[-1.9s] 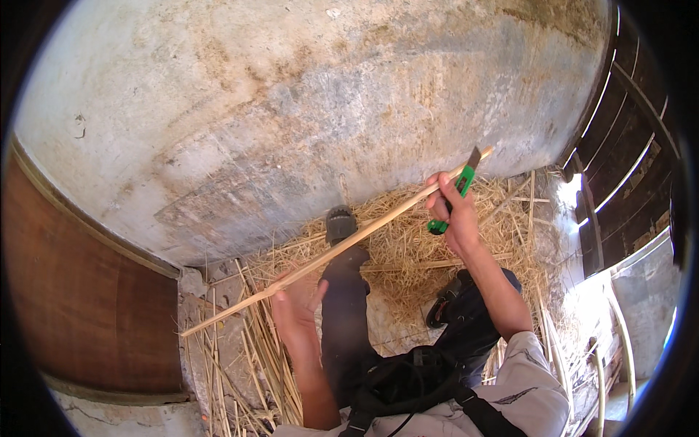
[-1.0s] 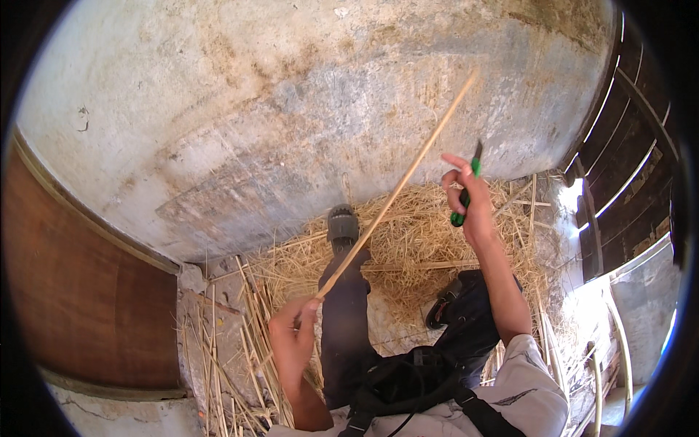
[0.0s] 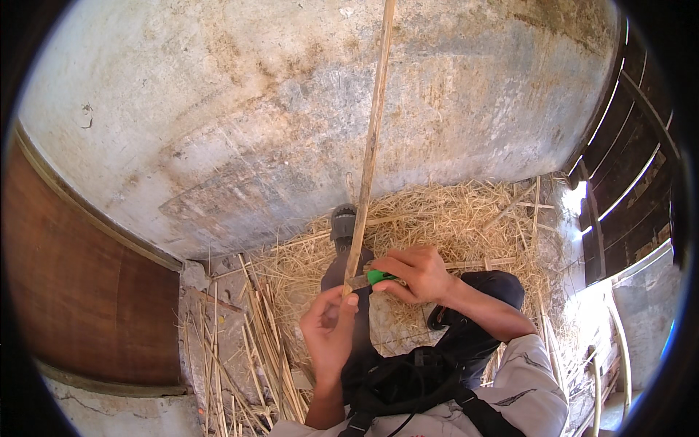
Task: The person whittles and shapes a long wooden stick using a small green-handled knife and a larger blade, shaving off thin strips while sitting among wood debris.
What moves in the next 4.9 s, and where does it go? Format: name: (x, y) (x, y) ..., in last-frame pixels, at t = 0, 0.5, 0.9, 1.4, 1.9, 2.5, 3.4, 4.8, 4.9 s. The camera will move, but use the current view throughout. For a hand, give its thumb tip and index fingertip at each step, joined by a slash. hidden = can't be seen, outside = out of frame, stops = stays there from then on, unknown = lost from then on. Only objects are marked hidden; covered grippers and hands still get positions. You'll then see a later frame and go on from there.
long thin wooden stick: (371, 147) (356, 148) (342, 152) (359, 164) (359, 158) (380, 182) (394, 174) (382, 175) (377, 173)
green-handled utility knife: (377, 277) (372, 273) (364, 274) (416, 210) (366, 275) (426, 190) (396, 235) (404, 223) (388, 250)
left hand: (352, 296)/(346, 288) (349, 295)/(347, 289) (342, 295)/(342, 290) (348, 305)/(348, 301) (349, 301)/(347, 297) (357, 317)/(358, 316) (362, 292)/(356, 282) (351, 304)/(364, 298) (350, 302)/(361, 294)
right hand: (375, 288)/(378, 268) (372, 284)/(375, 263) (364, 284)/(368, 265) (406, 218)/(410, 211) (365, 287)/(369, 269) (421, 198)/(421, 197) (388, 248)/(388, 242) (398, 232)/(399, 223) (383, 261)/(387, 244)

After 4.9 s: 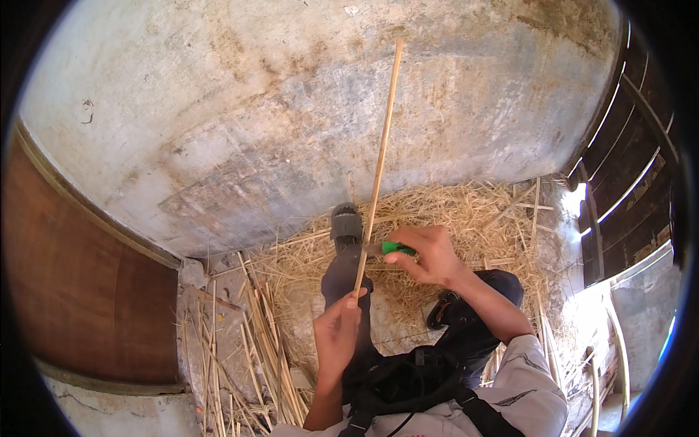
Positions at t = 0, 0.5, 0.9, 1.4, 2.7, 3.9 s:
long thin wooden stick: (380, 172) (376, 171) (393, 202) (404, 201) (375, 174) (370, 178)
green-handled utility knife: (391, 248) (378, 259) (442, 166) (423, 207) (379, 259) (375, 263)
left hand: (352, 300)/(363, 293) (349, 301)/(346, 291) (356, 321)/(354, 314) (363, 311)/(355, 298) (354, 294)/(359, 286) (347, 299)/(366, 298)
right hand: (386, 259)/(390, 242) (375, 269)/(382, 254) (438, 169)/(438, 173) (396, 216)/(391, 215) (375, 270)/(384, 252) (374, 274)/(379, 254)

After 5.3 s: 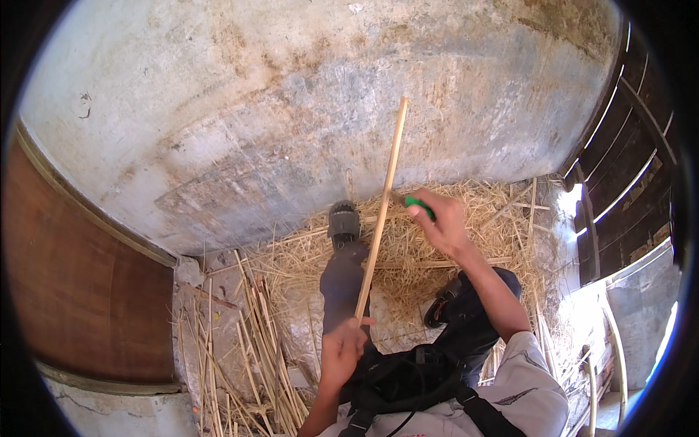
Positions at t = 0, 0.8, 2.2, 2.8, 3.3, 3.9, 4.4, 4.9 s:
long thin wooden stick: (383, 211) (395, 191) (366, 176) (370, 202) (368, 217) (365, 181) (365, 181) (374, 208)
green-handled utility knife: (413, 202) (410, 223) (382, 243) (394, 211) (430, 169) (371, 273) (373, 264) (397, 212)
left hand: (353, 323)/(370, 324) (363, 310)/(371, 307) (351, 303)/(360, 301) (353, 324)/(360, 322) (344, 337)/(356, 337) (351, 313)/(358, 311) (351, 312)/(357, 311) (354, 325)/(361, 325)
right hand: (407, 209)/(410, 203) (387, 235)/(389, 234) (380, 252)/(385, 237) (390, 217)/(394, 205) (431, 174)/(425, 173) (371, 284)/(376, 267) (371, 274)/(379, 259) (392, 219)/(398, 208)

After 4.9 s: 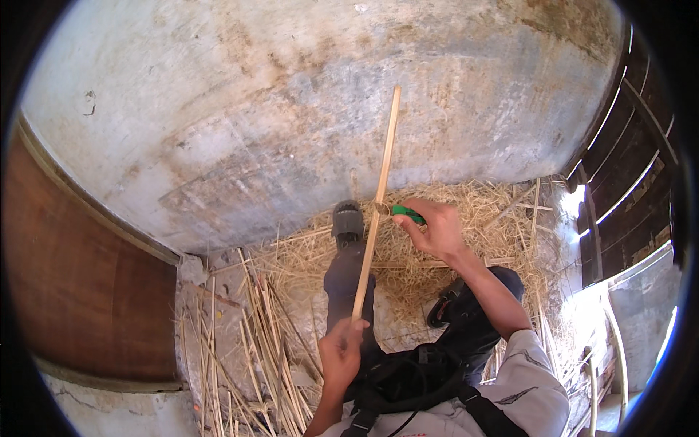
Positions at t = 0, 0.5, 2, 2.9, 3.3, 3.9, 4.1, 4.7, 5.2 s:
long thin wooden stick: (378, 206) (389, 230) (388, 187) (358, 186) (351, 184) (335, 178) (338, 180) (338, 175) (353, 164)
green-handled utility knife: (401, 211) (474, 147) hidden hidden hidden hidden hidden hidden hidden
long dark machete: hidden hidden (471, 353) (468, 355) (466, 354) (483, 347) (487, 331) (500, 204) (353, 122)
left hand: (358, 323)/(364, 324) (352, 342)/(359, 345) (346, 302)/(382, 307) (331, 279)/(372, 284) (327, 284)/(365, 293) (315, 286)/(346, 290) (322, 275)/(347, 276) (339, 237)/(354, 238) (352, 245)/(359, 241)
right hand: (396, 217)/(402, 206) (471, 144)/(471, 148) (462, 384)/(464, 387) (461, 385)/(462, 390) (461, 384)/(462, 389) (482, 374)/(482, 378) (486, 361)/(490, 368) (475, 259)/(470, 257) (347, 191)/(350, 196)

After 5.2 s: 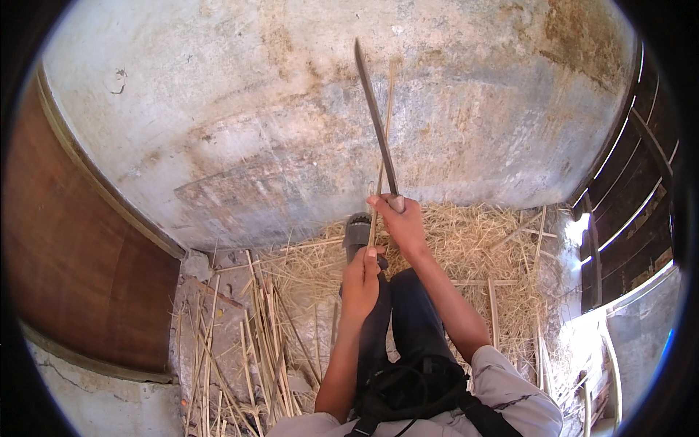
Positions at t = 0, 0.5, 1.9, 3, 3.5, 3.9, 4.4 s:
long thin wooden stick: (381, 175) (380, 187) (361, 214) stops
long dark machete: (381, 137) (395, 125) (343, 217) (317, 272) (323, 256) (310, 293) (318, 266)
left hand: (374, 251)/(378, 248) (361, 316)/(364, 323) (350, 348)/(360, 352) (356, 351)/(364, 359) stops
right hand: (373, 199)/(375, 205) (384, 178)/(380, 187) (416, 248)/(416, 238) (405, 285)/(409, 271) (398, 273)/(403, 261) (397, 290)/(401, 280) (397, 275)/(402, 268)

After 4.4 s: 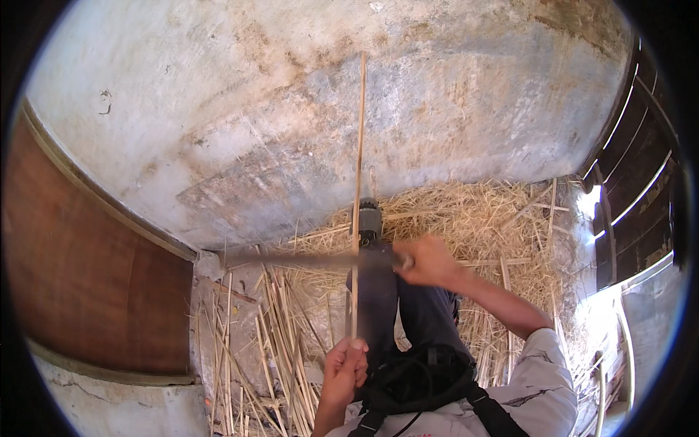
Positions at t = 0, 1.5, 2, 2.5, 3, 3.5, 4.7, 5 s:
long dark machete: (319, 260) (320, 231) (332, 179) (332, 169) (335, 150) (313, 258) (314, 238) (316, 236)
left hand: (358, 342)/(365, 351) (360, 338)/(367, 347) (359, 337)/(366, 345) (346, 336)/(362, 343) (343, 331)/(350, 352) (339, 332)/(337, 355) (342, 329)/(348, 356) (346, 333)/(353, 359)
right hand: (399, 264)/(403, 257) (402, 233)/(402, 225) (399, 221)/(399, 211) (388, 220)/(395, 218) (401, 199)/(404, 214) (394, 249)/(400, 234) (382, 252)/(403, 238) (381, 251)/(399, 237)

